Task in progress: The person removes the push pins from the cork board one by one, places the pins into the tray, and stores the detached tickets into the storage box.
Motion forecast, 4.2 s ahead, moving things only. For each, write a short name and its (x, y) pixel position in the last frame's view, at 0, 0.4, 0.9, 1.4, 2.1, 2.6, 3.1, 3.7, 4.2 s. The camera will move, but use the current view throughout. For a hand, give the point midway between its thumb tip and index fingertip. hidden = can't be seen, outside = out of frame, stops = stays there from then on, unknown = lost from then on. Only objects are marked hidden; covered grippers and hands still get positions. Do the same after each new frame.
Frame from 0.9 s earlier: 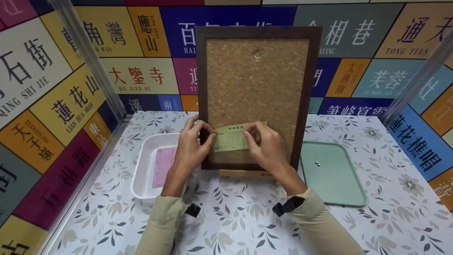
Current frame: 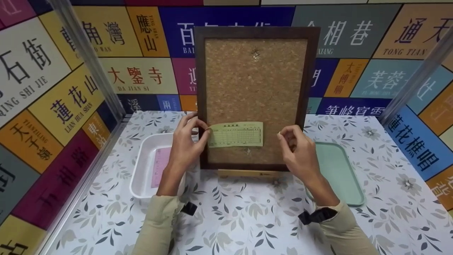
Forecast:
green paper ticket: (236, 135) (232, 132) (226, 131) (217, 131) (191, 140) (178, 150) (164, 165) (169, 173) (169, 173)
small metal push pin: (280, 134) (303, 133) (319, 143) (325, 142) (325, 144) (323, 152) (321, 158) hidden hidden
left hand: (212, 127) (209, 125) (204, 123) (195, 120) (176, 116) (169, 121) (168, 138) (176, 146) (180, 147)
right hand: (284, 132) (307, 134) (323, 141) (329, 141) (330, 143) (328, 149) (326, 156) (326, 162) (326, 163)

